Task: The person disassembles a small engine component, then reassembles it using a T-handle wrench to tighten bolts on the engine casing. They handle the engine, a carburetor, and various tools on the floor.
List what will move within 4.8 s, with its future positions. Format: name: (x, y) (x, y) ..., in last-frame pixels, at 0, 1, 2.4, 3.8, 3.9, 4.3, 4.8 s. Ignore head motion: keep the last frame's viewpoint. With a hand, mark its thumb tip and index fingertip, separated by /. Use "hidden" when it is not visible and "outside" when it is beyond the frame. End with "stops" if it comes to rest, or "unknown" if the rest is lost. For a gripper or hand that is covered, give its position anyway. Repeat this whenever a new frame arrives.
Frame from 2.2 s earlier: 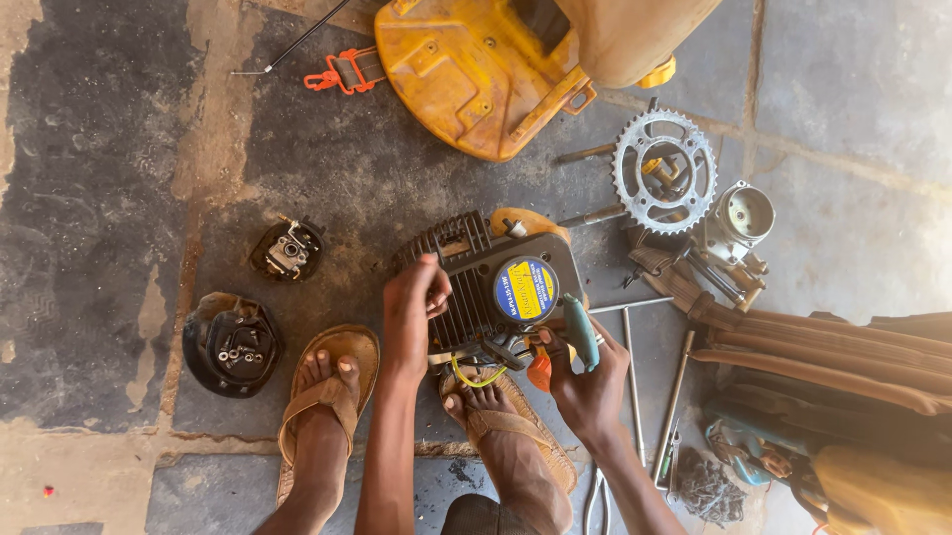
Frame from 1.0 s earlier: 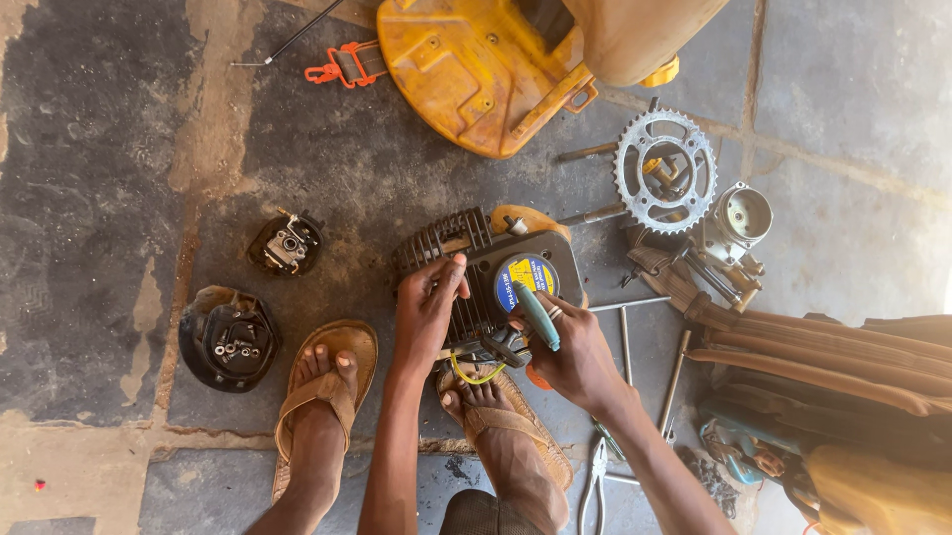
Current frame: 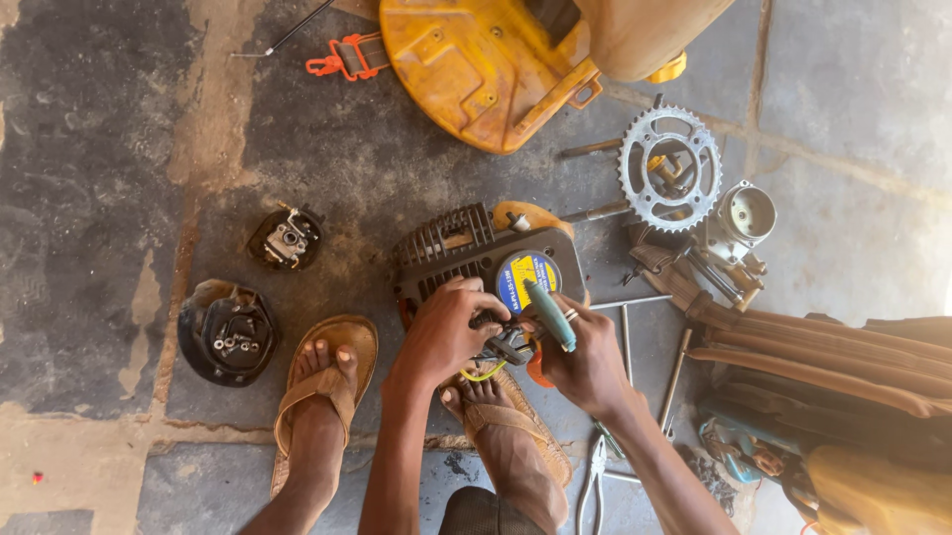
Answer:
teal T-handle wrench: (547, 317) (667, 302) (591, 378) (577, 429) stops
small metal bolts: hidden (419, 290) hidden (297, 287) stops
left hand: (500, 332)/(504, 315) (409, 283)/(415, 280) (312, 281)/(303, 263) (399, 255)/(382, 253) (367, 257)/(358, 262) (440, 252)/(410, 227) (499, 252)/(458, 207)
right hand: (537, 328)/(525, 298) (615, 301)/(628, 280) (561, 375)/(565, 359) (564, 439)/(570, 437) (567, 436)/(571, 432) (559, 411)/(559, 405) (541, 465)/(541, 457)

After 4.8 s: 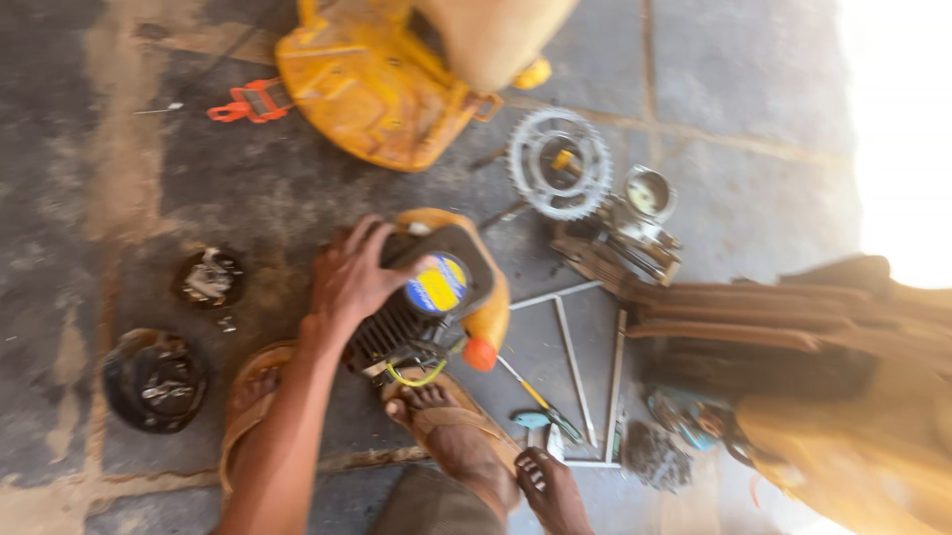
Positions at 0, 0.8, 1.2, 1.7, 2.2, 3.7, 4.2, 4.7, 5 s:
yellow and green screwdriver: (541, 401) (544, 403) (616, 429) (555, 390) (522, 398) (488, 373) (502, 373) (487, 359) (495, 358)
left hand: (433, 262)/(393, 227) (474, 355)/(451, 366) (444, 269)/(399, 231) (457, 262)/(407, 223) (461, 262)/(412, 223) (458, 250)/(407, 217) (460, 254)/(410, 224) (457, 272)/(411, 244) (455, 265)/(410, 238)
right hand: (516, 468)/(515, 460) (542, 411)/(541, 386) (585, 435)/(575, 414) (542, 374)/(533, 359) (526, 370)/(527, 363) (512, 353)/(523, 367) (529, 354)/(533, 354) (538, 377)/(536, 376) (530, 366)/(536, 365)

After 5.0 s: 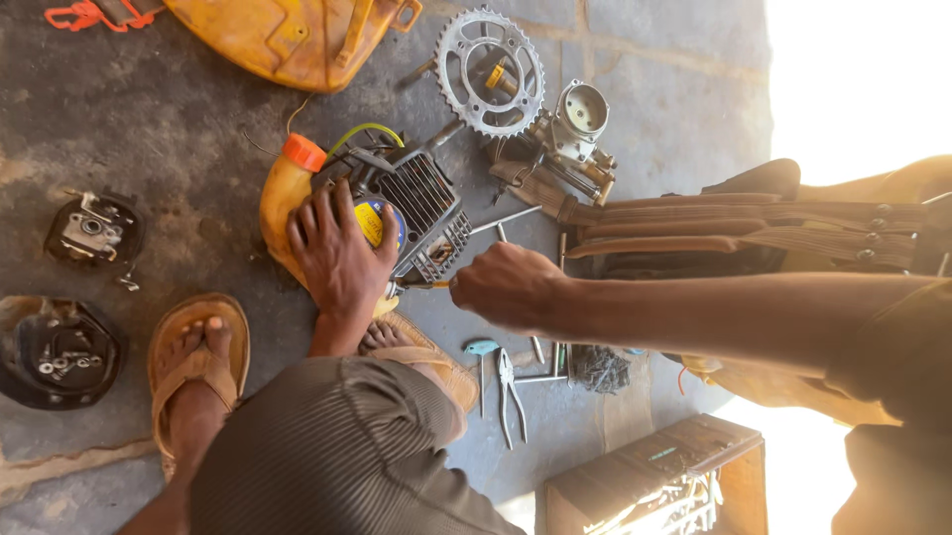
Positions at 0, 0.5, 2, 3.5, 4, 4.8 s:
yellow and green screwdriver: (443, 284) (446, 285) (441, 295) (428, 296) (418, 290) (402, 282)
left hand: (392, 201)/(339, 174) (396, 202)/(342, 176) (391, 203)/(340, 179) (374, 211)/(324, 189) (372, 205)/(323, 183) (379, 214)/(369, 191)
right hand: (479, 297)/(484, 295) (479, 294)/(490, 294) (474, 316)/(508, 309) (466, 337)/(470, 338) (430, 297)/(452, 307) (456, 295)/(470, 305)

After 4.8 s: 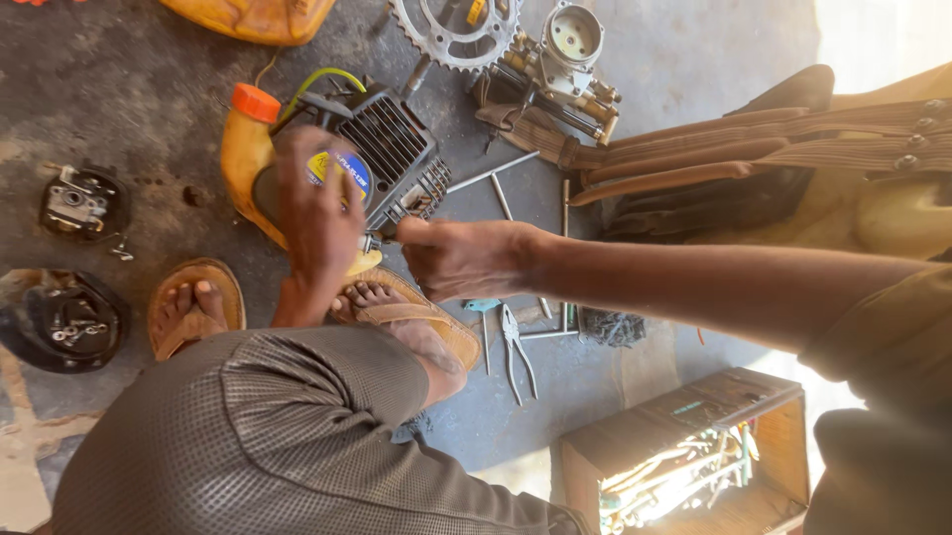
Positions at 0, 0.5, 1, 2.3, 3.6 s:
yellow and green screwdriver: (394, 241) (379, 237) (363, 232) (387, 232) (391, 224)
left hand: (364, 172)/(351, 149) (386, 240)/(391, 231) (385, 240)/(388, 221) (393, 217)/(397, 206) (396, 221)/(404, 205)
right hand: (452, 251)/(465, 261) (388, 232)/(384, 228) (418, 232)/(433, 235) (424, 218)/(421, 211) (414, 221)/(430, 204)

